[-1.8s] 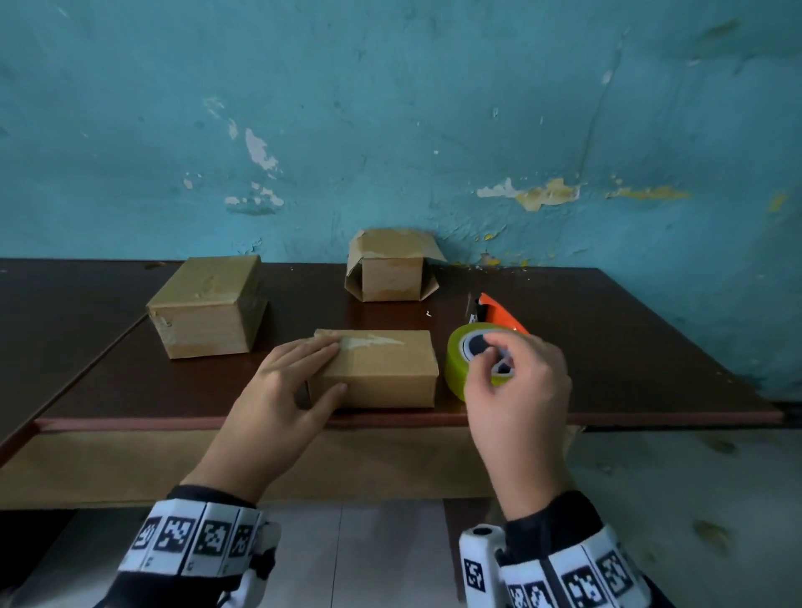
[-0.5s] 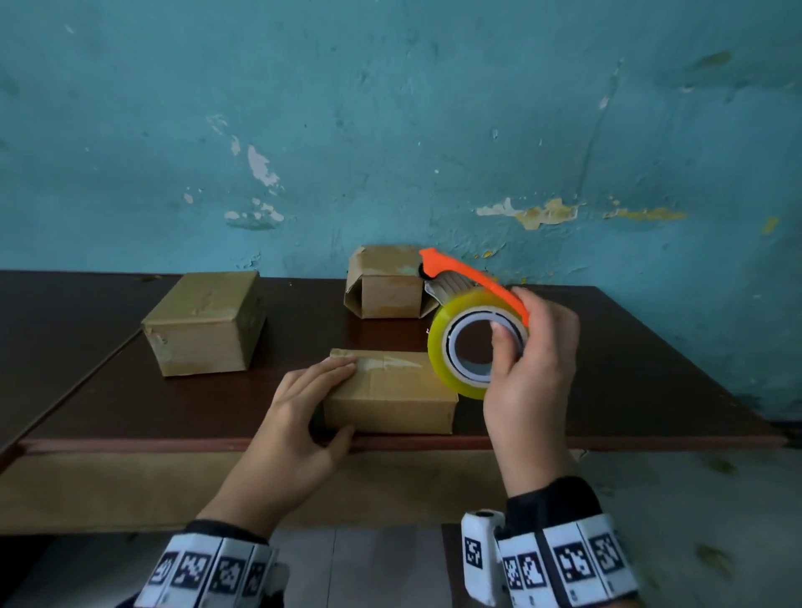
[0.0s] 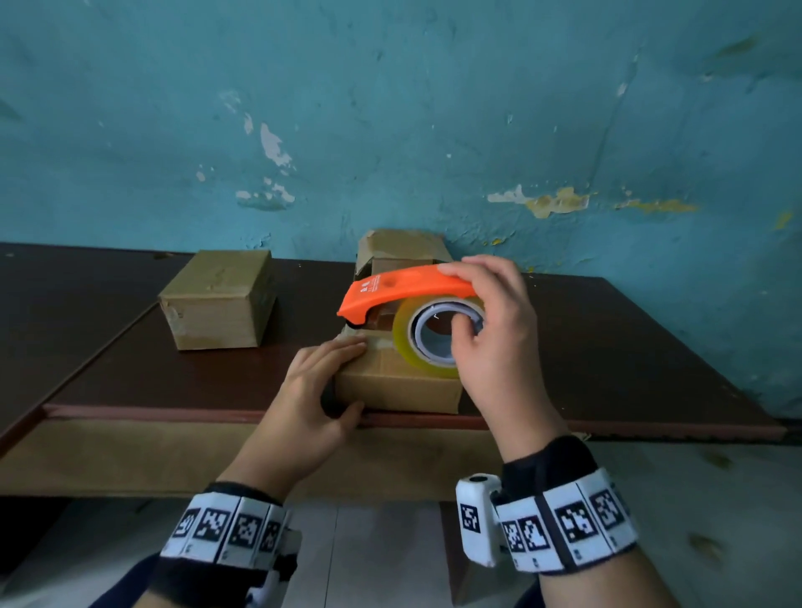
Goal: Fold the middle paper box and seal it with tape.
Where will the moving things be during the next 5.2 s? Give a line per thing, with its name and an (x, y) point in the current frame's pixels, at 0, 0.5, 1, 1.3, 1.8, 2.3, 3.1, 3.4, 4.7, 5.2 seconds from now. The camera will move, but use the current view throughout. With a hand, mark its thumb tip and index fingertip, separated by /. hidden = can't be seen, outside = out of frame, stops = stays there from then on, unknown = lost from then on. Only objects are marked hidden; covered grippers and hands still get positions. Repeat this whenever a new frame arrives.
small flat cardboard box: (396, 374) (390, 378) (392, 384) (393, 383) (390, 375) (390, 375) (390, 375) (390, 375) (390, 374) (380, 377)
orange tape dispenser with yellowish tape roll: (429, 322) (415, 322) (415, 324) (413, 322) (404, 322) (405, 319) (415, 313) (402, 317) (402, 313) (398, 323)
left hand: (355, 409)/(366, 348) (357, 408)/(366, 350) (352, 398)/(364, 352) (353, 347)/(353, 373) (326, 344)/(356, 349) (324, 344)/(330, 358) (336, 336)/(362, 342) (324, 342)/(351, 352) (384, 384)/(370, 345) (381, 390)/(364, 372)
right hand: (473, 314)/(449, 268) (458, 317)/(437, 268) (455, 319)/(431, 272) (453, 311)/(420, 269) (445, 308)/(402, 275) (455, 310)/(408, 272) (452, 300)/(412, 266) (433, 293)/(391, 271) (381, 271)/(386, 267) (333, 320)/(402, 291)

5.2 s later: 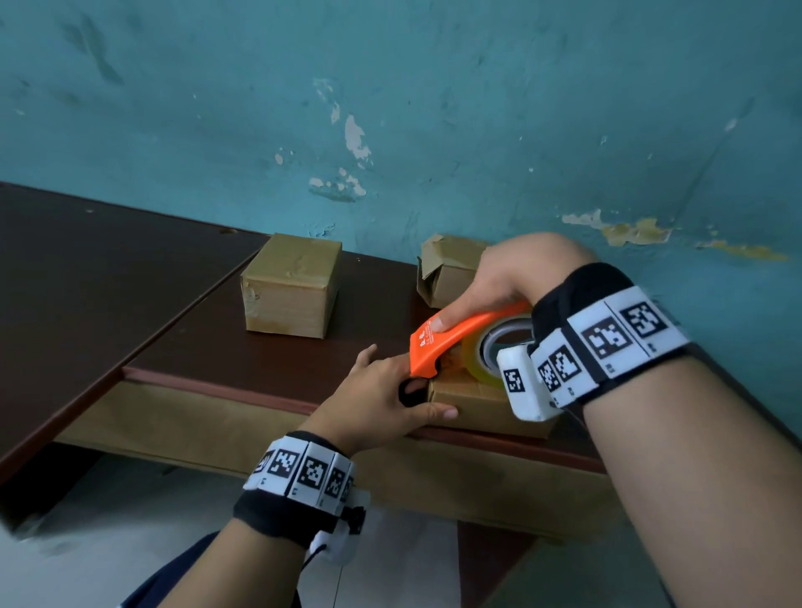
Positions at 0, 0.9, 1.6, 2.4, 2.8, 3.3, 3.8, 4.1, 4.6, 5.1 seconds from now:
small flat cardboard box: (482, 400) (501, 401) (509, 403) (507, 403) (508, 402) (514, 403) (519, 404) (524, 401) (534, 402) (497, 386)
orange tape dispenser with yellowish tape roll: (486, 341) (516, 344) (539, 352) (533, 354) (532, 355) (549, 352) (565, 354) (606, 370) (621, 395) (697, 416)
left hand: (455, 406)/(432, 383) (456, 405)/(450, 381) (453, 404)/(435, 373) (471, 417)/(439, 397) (466, 415)/(433, 400) (466, 414)/(446, 401) (467, 416)/(439, 404) (470, 417)/(447, 407) (463, 417)/(448, 398) (430, 411)/(417, 388)
right hand: (421, 328)/(491, 308) (456, 328)/(505, 323) (474, 330)/(529, 332) (468, 334)/(513, 315) (467, 334)/(512, 313) (486, 327)/(541, 336) (500, 326)/(558, 340) (544, 336)/(604, 352) (577, 345)/(617, 383) (643, 384)/(704, 400)

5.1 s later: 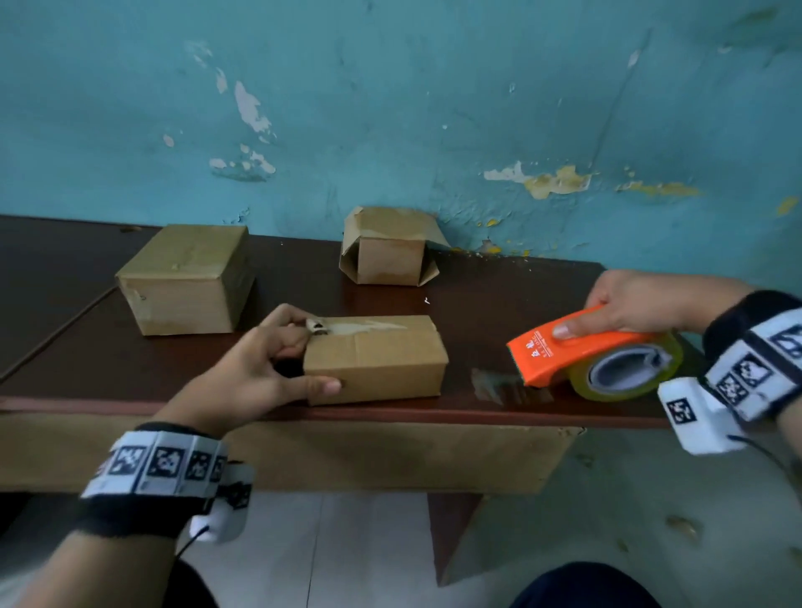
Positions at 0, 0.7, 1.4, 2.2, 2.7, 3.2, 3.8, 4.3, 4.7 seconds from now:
small flat cardboard box: (375, 359) (394, 358) (399, 358) (409, 359) (416, 368) (450, 389) stops
orange tape dispenser with yellowish tape roll: (604, 356) (588, 350) (573, 329) (567, 323) (522, 297) (507, 321) (502, 324) (499, 324) (493, 327)
left hand: (339, 393)/(330, 371) (360, 389)/(348, 371) (364, 387)/(346, 370) (372, 393)/(361, 378) (379, 400)/(369, 382) (407, 408)/(374, 387) (393, 416)/(340, 402) (386, 376)/(361, 404) (308, 321)/(338, 333)
right hand: (551, 333)/(612, 338) (548, 315)/(589, 340) (546, 270)/(565, 318) (516, 248)/(556, 307) (503, 214)/(500, 276) (479, 254)/(496, 308) (468, 250)/(492, 306) (456, 255)/(496, 305) (443, 265)/(489, 306)

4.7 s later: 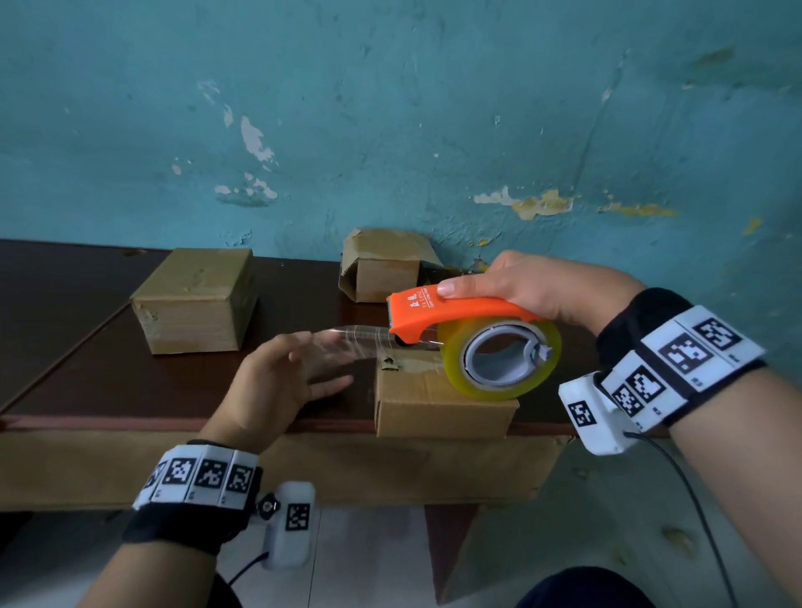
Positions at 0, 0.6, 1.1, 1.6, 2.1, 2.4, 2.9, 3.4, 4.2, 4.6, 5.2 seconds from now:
small flat cardboard box: (444, 399) (444, 399) (444, 399) (444, 399) (447, 401) (450, 402) (446, 402) (427, 406) (420, 401) (413, 396) (409, 393)
orange tape dispenser with yellowish tape roll: (484, 340) (488, 341) (485, 342) (484, 341) (485, 344) (520, 349) (520, 350) (521, 360) (560, 387) (560, 384) (563, 377)
left hand: (311, 337)/(340, 348) (367, 371)/(337, 385) (349, 398)/(356, 384) (352, 400)/(360, 386) (434, 414)/(378, 386) (440, 417)/(408, 401) (429, 418)/(394, 410) (411, 421)/(372, 415) (401, 420)/(355, 409) (394, 414)/(355, 403) (389, 409)/(350, 398)
right hand: (437, 284)/(480, 321) (445, 282)/(487, 324) (439, 283)/(481, 325) (438, 283)/(482, 324) (434, 291)/(485, 322) (456, 313)/(513, 320) (451, 326)/(511, 325) (460, 330)/(520, 339) (511, 345)/(562, 368) (517, 342)/(560, 367) (502, 348)/(561, 358)

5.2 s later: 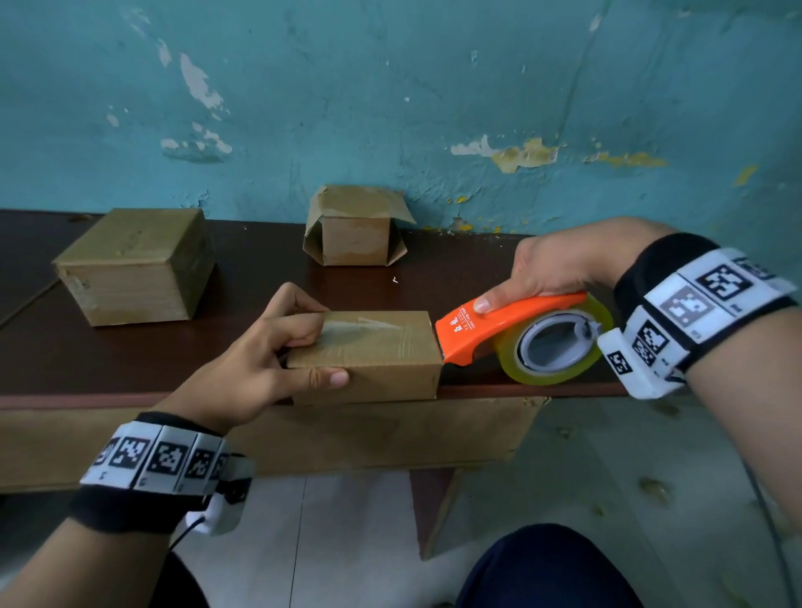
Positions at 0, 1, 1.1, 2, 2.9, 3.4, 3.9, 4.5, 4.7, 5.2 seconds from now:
small flat cardboard box: (365, 357) (366, 357) (366, 356) (367, 355) (365, 356) (364, 355) (363, 356) (331, 358) (329, 356) (341, 334)
orange tape dispenser with yellowish tape roll: (536, 336) (531, 325) (528, 323) (521, 348) (482, 308) (477, 320) (467, 322) (479, 320) stops
left hand: (346, 376)/(302, 365) (425, 404)/(393, 366) (427, 404)/(395, 367) (428, 406)/(410, 362) (422, 392)/(405, 330) (421, 393)/(402, 336) (419, 390)/(405, 336) (309, 349)/(295, 285) (310, 342)/(272, 288) (318, 315)/(299, 269)
right hand: (471, 307)/(536, 316) (455, 307)/(523, 305) (454, 306)/(520, 297) (448, 330)/(515, 319) (466, 285)/(460, 290) (488, 291)/(527, 317) (474, 291)/(469, 266) (384, 341)/(384, 312) (357, 338)/(385, 297) (334, 377)/(393, 295)

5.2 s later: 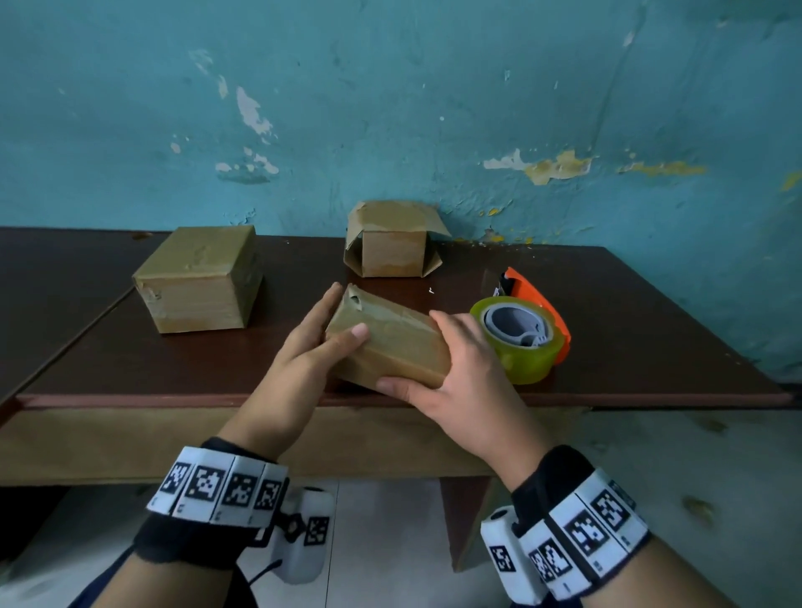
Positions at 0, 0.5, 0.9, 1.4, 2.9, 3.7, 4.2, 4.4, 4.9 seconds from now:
small flat cardboard box: (388, 342) (381, 331) (375, 321) (392, 327) (365, 330) (373, 334) (334, 318) (343, 316) (293, 308)
left hand: (367, 324)/(345, 281) (350, 307)/(334, 296) (364, 303)/(343, 271) (343, 326)/(365, 284) (357, 349)/(303, 277) (338, 366)/(308, 287) (369, 363)/(337, 323) (372, 362)/(359, 323) (323, 361)/(327, 318)
right hand: (381, 382)/(433, 305) (369, 373)/(428, 305) (374, 345)/(385, 327) (397, 350)/(442, 281) (428, 331)/(431, 306) (420, 343)/(448, 296) (382, 362)/(398, 316) (359, 357)/(377, 311) (340, 369)/(343, 313)

